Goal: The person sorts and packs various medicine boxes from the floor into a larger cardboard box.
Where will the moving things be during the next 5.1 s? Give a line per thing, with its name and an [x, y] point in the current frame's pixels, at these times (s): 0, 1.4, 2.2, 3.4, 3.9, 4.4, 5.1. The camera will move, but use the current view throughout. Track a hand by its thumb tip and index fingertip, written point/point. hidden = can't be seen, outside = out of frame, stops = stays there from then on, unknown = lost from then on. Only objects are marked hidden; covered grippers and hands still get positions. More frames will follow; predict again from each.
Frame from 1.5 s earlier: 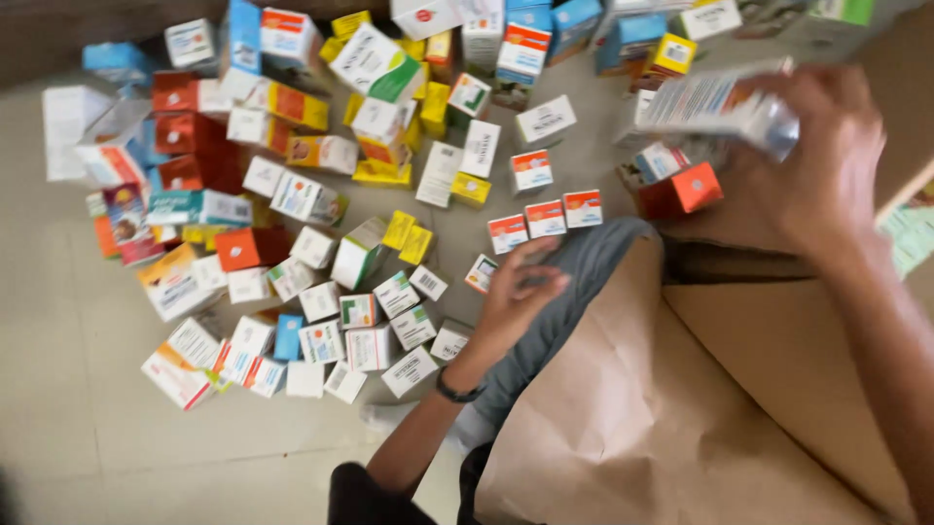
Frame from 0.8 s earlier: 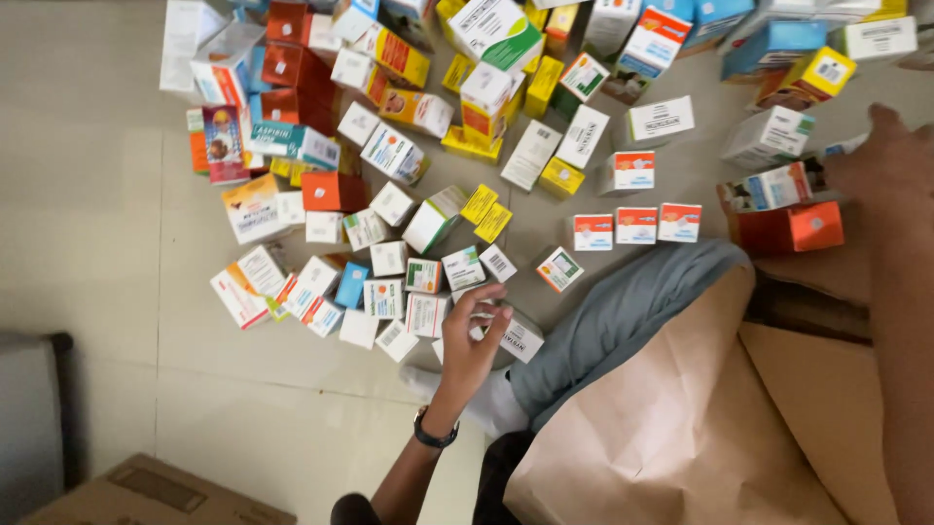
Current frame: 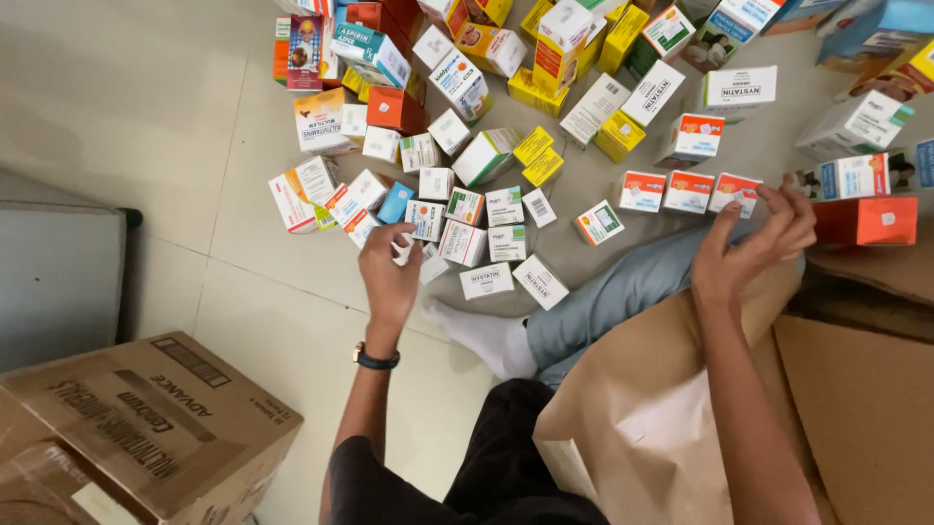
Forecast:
orange-topped Tempra paracetamol box: [734, 195] [734, 195] [734, 195] [734, 195] [734, 195] [734, 195] [888, 364]
left hand: [424, 244]/[418, 231] [414, 94]/[352, 66] outside outside outside [497, 55]/[498, 17] [710, 371]/[733, 291]
right hand: [732, 211]/[759, 195] [735, 218]/[761, 197] [731, 217]/[759, 200] [724, 217]/[752, 203] [723, 217]/[753, 201] [721, 239]/[757, 186] [860, 343]/[914, 312]

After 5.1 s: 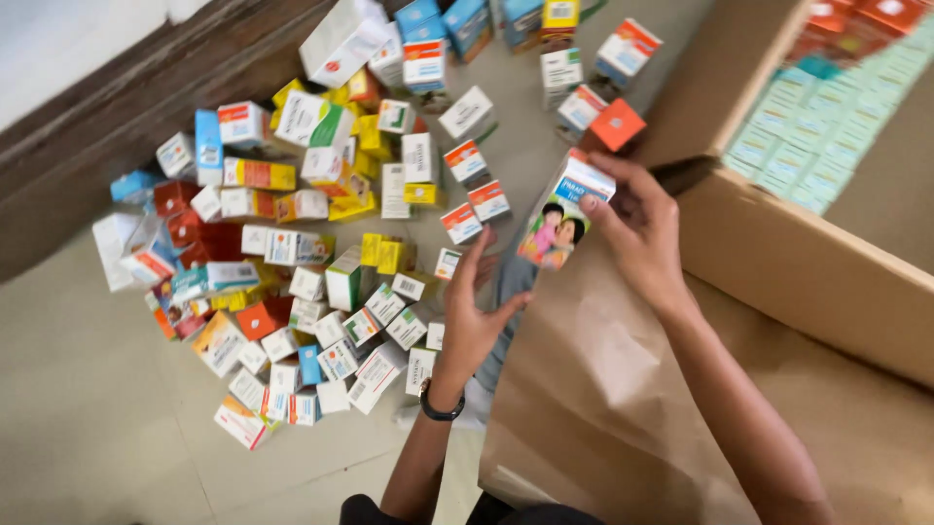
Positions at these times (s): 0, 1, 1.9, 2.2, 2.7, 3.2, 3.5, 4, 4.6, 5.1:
orange-topped Tempra paracetamol box: [566, 213] [876, 305] outside outside outside stops
orange-topped Tempra paracetamol box: [489, 201] [489, 201] [489, 201] [489, 201] [489, 201] [491, 241] [516, 250] [800, 330] [848, 344] [871, 349]
left hand: [530, 293]/[490, 233] [808, 321]/[820, 253] outside outside [572, 84]/[571, 72] [499, 267]/[478, 226] [528, 273]/[514, 232] [818, 307]/[795, 229] [814, 348]/[806, 288] [829, 352]/[825, 287]
right hand: [583, 202]/[595, 159] [928, 301]/outside outside outside outside [778, 360]/[788, 338] [729, 365]/[734, 326] [824, 377]/[875, 261] [874, 390]/[933, 267] [873, 394]/outside

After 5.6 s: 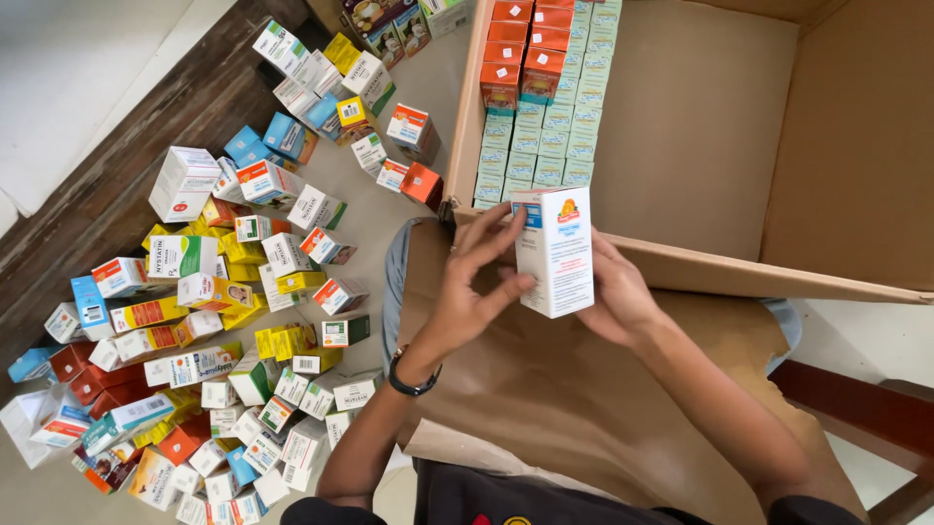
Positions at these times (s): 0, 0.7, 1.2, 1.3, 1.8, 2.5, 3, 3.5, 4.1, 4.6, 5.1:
orange-topped Tempra paracetamol box: [553, 251] [563, 252] [607, 89] [615, 56] [613, 4] [612, 1] [612, 11] stops
orange-topped Tempra paracetamol box: [336, 298] [336, 298] [336, 298] [336, 298] [336, 298] [336, 298] [335, 307] [352, 302] [477, 293] [488, 288] [504, 301]
left hand: [533, 280]/[522, 215] [556, 302]/[550, 231] [617, 113]/[598, 41] [630, 78]/outside [615, 10]/outside [612, 15]/outside [334, 281]/[308, 266] [361, 316]/[324, 289] [429, 292]/[454, 273] [459, 312]/[464, 280] [482, 333]/[476, 273]
right hand: [577, 243]/[552, 217] [584, 239]/[550, 232] [621, 119]/[663, 56] [626, 85]/[670, 6] [630, 26]/outside [608, 23]/outside [557, 247]/[559, 221] [443, 339]/[428, 302] [476, 366]/[487, 290] [518, 334]/[506, 295] [532, 306]/[479, 335]

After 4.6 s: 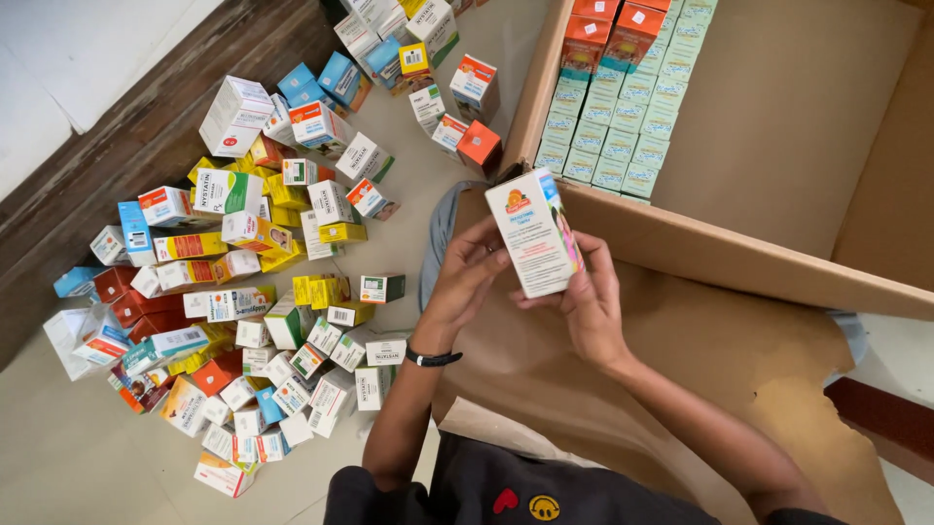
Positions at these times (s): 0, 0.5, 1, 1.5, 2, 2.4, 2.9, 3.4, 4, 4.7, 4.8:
orange-topped Tempra paracetamol box: [534, 233] [547, 250] [552, 249] [543, 250] [556, 248] [545, 243] [613, 193] outside outside outside [699, 3]
left hand: [506, 252]/[513, 220] [531, 273]/[528, 212] [524, 261]/[529, 211] [523, 261]/[515, 206] [532, 263]/[517, 197] [523, 251]/[511, 185] [591, 227]/[582, 124] [681, 26]/outside outside [716, 4]/[710, 1] [738, 35]/[747, 8]
right hand: [573, 274]/[560, 236] [583, 253]/[524, 277] [558, 268]/[518, 301] [599, 255]/[567, 237] [601, 249]/[563, 235] [561, 307]/[548, 239] [605, 249]/[616, 177] [691, 44]/outside outside [701, 6]/[706, 6] outside

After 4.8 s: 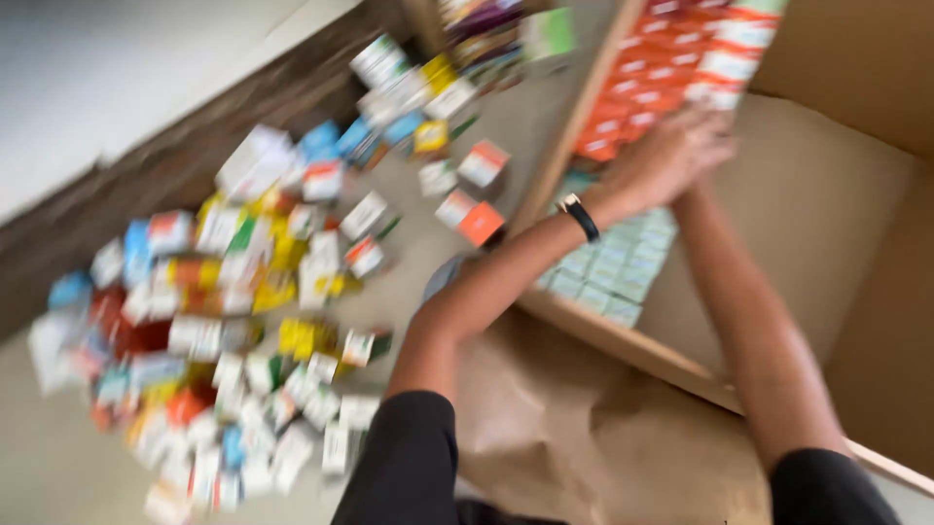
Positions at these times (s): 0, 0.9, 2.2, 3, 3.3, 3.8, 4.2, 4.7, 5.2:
orange-topped Tempra paracetamol box: [365, 257] [355, 272] [485, 372] [506, 367] [512, 366] [599, 382] [664, 345] [698, 166] [679, 118]
left hand: [710, 156]/[718, 135] [369, 284]/[345, 262] [458, 341]/[473, 307] [479, 377]/[479, 307] [497, 399]/[502, 331] [566, 425]/[587, 362] [625, 368]/[645, 336] [677, 196]/[703, 114] [663, 144]/[673, 83]
right hand: [705, 117]/[705, 106] [450, 382]/[441, 354] [461, 433]/[508, 349] [564, 373]/[495, 387] [532, 378]/[497, 406] [529, 406]/[520, 387] [609, 397]/[612, 364] [684, 205]/[709, 150] [671, 142]/[689, 119]

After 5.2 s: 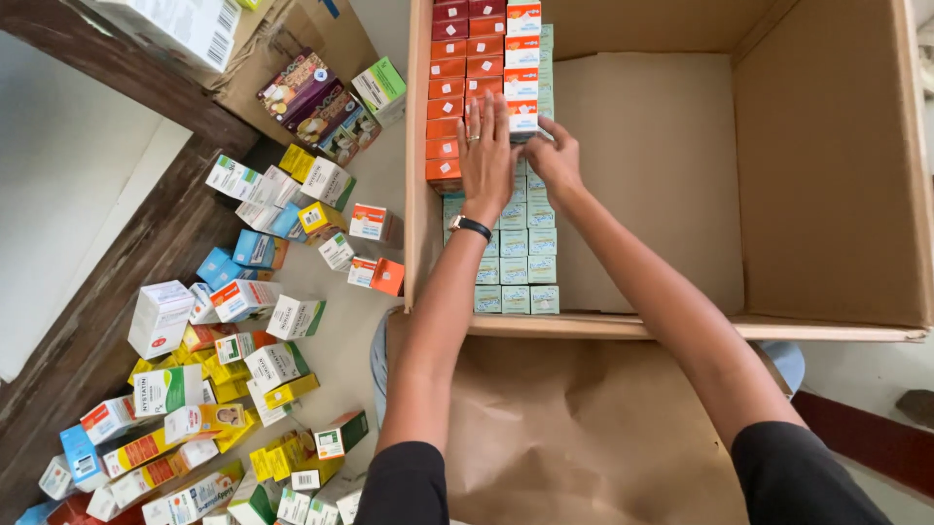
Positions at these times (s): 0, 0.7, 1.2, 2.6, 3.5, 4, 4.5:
Tempra Forte paracetamol box: [362, 271] [362, 271] [362, 271] [357, 297] [353, 428] [363, 445] [390, 434]
left hand: [520, 145]/[501, 93] [506, 147]/[489, 94] [517, 170]/[491, 108] [334, 315]/[330, 285] [288, 442]/[292, 400] [298, 458]/[299, 414] [324, 464]/[326, 405]
right hand: [526, 140]/[535, 114] [524, 128]/[537, 128] [538, 151]/[565, 114] [452, 452]/[442, 429] [352, 505]/[328, 405] [368, 524]/[343, 417] [390, 455]/[360, 434]

